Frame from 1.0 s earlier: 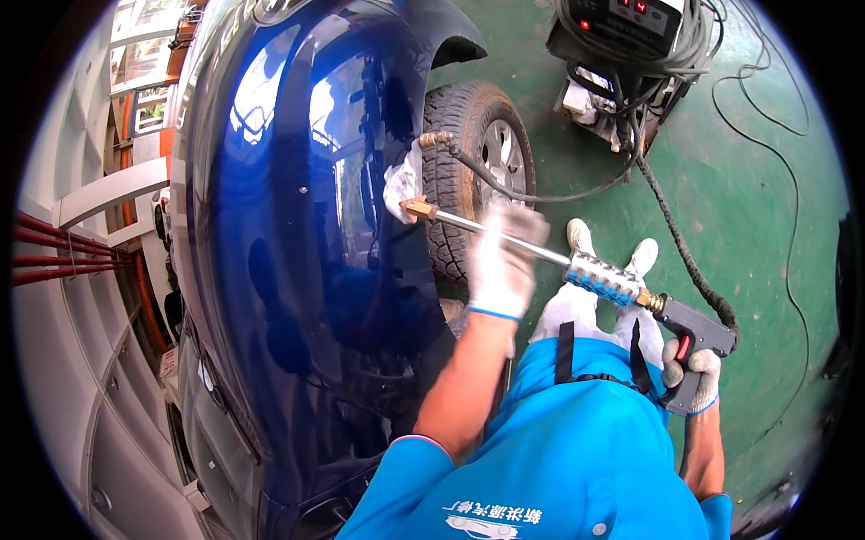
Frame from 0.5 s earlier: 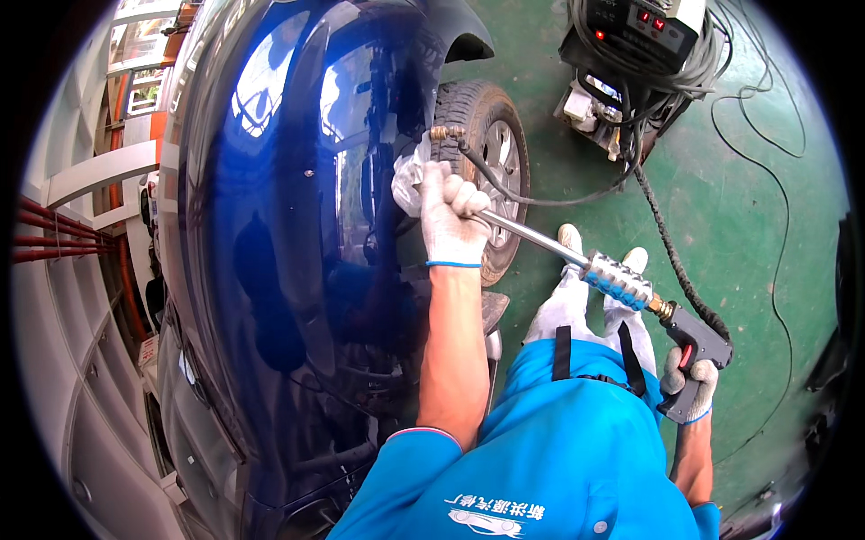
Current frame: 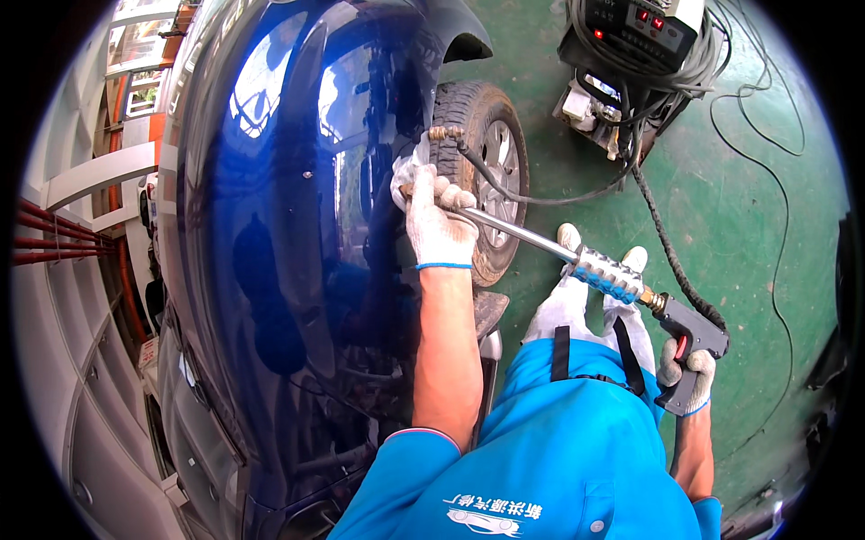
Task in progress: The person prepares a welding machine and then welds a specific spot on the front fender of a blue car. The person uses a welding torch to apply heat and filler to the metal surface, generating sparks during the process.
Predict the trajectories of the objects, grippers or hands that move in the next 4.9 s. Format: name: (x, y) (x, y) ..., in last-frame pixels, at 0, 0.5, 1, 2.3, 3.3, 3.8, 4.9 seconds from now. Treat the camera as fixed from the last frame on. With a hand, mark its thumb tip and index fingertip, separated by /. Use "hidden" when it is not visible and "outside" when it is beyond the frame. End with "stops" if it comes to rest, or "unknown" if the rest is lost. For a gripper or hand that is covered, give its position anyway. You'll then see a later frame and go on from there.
spot welding gun with slide hammer: (603, 273) (601, 271) (604, 275) (639, 267) (600, 284) stops
left hand: (420, 168)/(431, 171) (437, 189)/(457, 185) (571, 224)/(586, 225) (419, 236)/(424, 181) (529, 212)/(534, 217) (528, 215)/(534, 217) (576, 231)/(585, 232)
right hand: (694, 353)/(669, 327) (695, 358)/(670, 327) (697, 355)/(669, 336) (675, 367)/(651, 332) (676, 371)/(654, 368) (680, 372)/(656, 370) (687, 366)/(663, 355)

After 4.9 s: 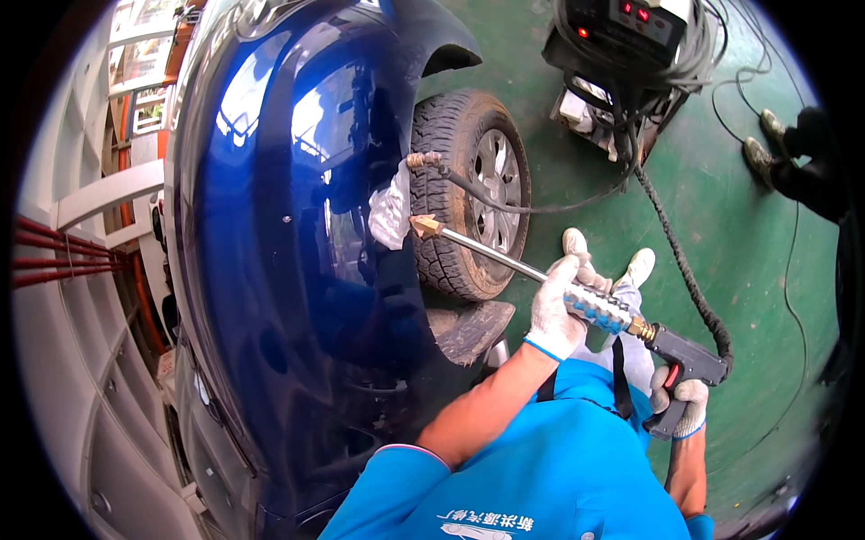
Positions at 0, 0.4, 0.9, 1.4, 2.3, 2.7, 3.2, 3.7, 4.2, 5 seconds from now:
spot welding gun with slide hammer: (595, 306) (597, 304) (597, 304) (632, 300) (596, 318) (585, 316) (583, 316) (585, 314) (586, 316) (598, 314)
left hand: (565, 253)/(575, 253) (567, 252)/(576, 256) (428, 200)/(440, 231) (436, 273)/(416, 226) (495, 222)/(508, 230) (484, 222)/(498, 228) (481, 221)/(496, 226) (479, 221)/(496, 224) (552, 257)/(567, 256) (415, 196)/(426, 198)
right hand: (684, 392)/(660, 378) (688, 387)/(664, 370) (694, 385)/(674, 376) (702, 401)/(676, 362) (683, 412)/(657, 398) (680, 407)/(655, 404) (678, 407)/(652, 403) (677, 404)/(651, 392) (685, 402)/(658, 392) (694, 394)/(668, 380)

